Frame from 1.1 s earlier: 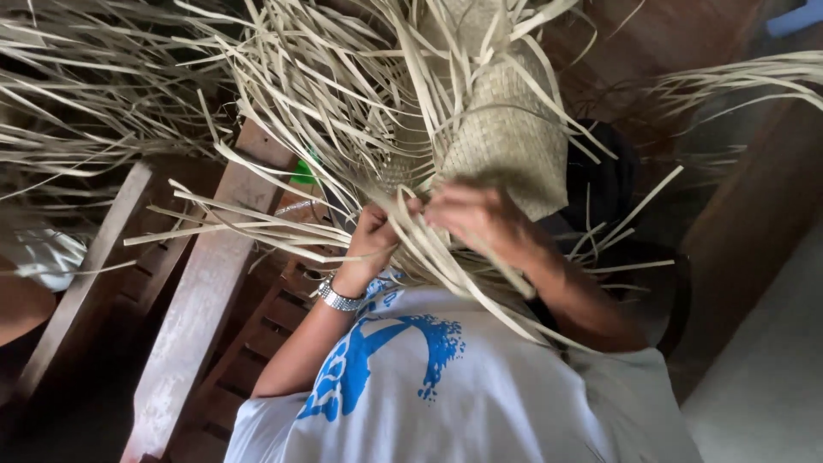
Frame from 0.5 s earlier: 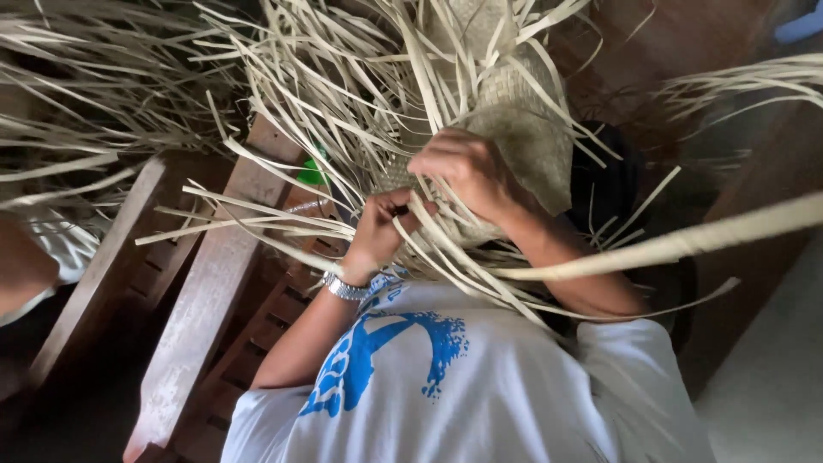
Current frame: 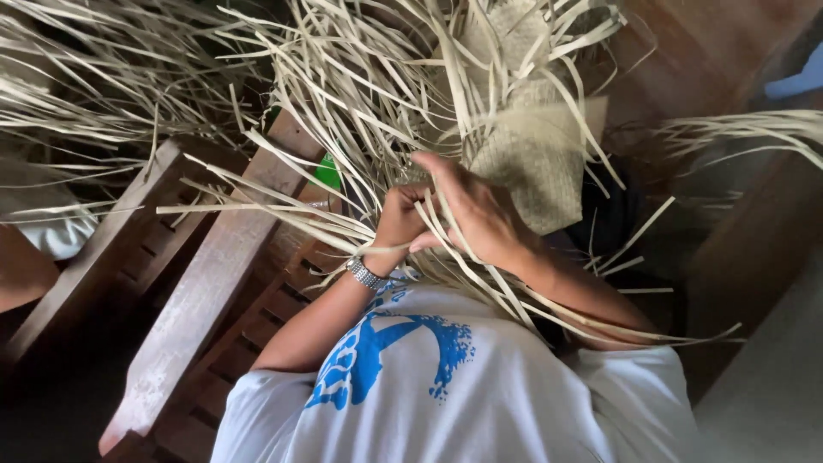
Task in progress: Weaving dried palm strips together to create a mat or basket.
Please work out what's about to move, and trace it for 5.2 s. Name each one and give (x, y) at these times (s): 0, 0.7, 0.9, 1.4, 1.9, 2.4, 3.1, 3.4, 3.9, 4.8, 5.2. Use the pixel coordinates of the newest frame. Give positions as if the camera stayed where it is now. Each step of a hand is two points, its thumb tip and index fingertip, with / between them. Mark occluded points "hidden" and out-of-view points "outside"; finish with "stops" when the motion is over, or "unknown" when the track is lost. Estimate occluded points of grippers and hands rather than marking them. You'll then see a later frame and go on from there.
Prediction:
partly woven palm strip mat: (495, 148) (481, 155) (492, 143) (495, 147) (483, 126) (488, 116) (518, 145) (500, 150) (490, 160) (503, 170) (513, 169)
left hand: (451, 198)/(438, 220) (452, 188)/(439, 215) (449, 185)/(433, 215) (459, 207)/(439, 225) (461, 227)/(443, 228) (453, 205)/(448, 195) (452, 163)/(440, 188) (444, 160)/(432, 188) (435, 162)/(421, 198) (439, 184)/(426, 190) (448, 215)/(430, 227)
right hand: (429, 237)/(413, 166) (484, 138)/(476, 127) (458, 197)/(453, 198) (468, 199)/(465, 201) (465, 205)/(461, 206) (456, 199)/(460, 183) (410, 122)/(396, 108) (426, 221)/(420, 201) (493, 303)/(490, 298) (781, 403)/(666, 313) (638, 420)/(493, 393)

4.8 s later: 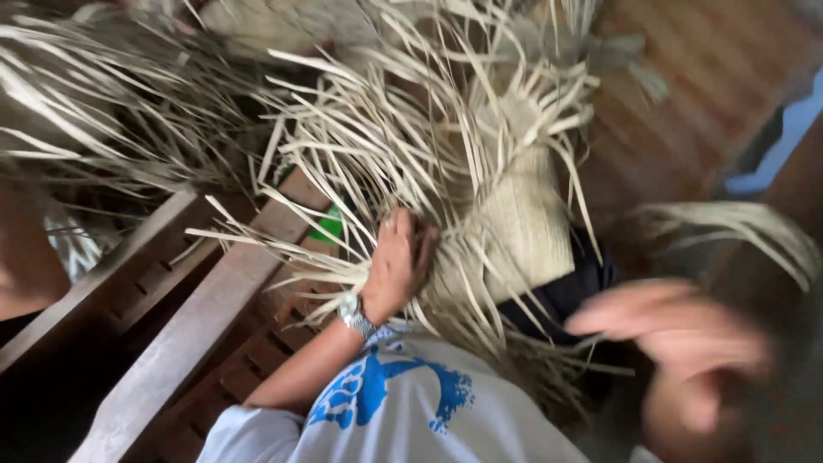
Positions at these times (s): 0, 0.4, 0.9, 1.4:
partly woven palm strip mat: (489, 219) (498, 218) (490, 198) (488, 198)
left hand: (432, 227)/(420, 233) (439, 255)/(422, 266) (429, 261)/(425, 270) (431, 262)/(428, 265)
right hand: (738, 424)/(634, 347) (597, 380)/(478, 379) (459, 249)/(443, 240) (473, 255)/(453, 240)

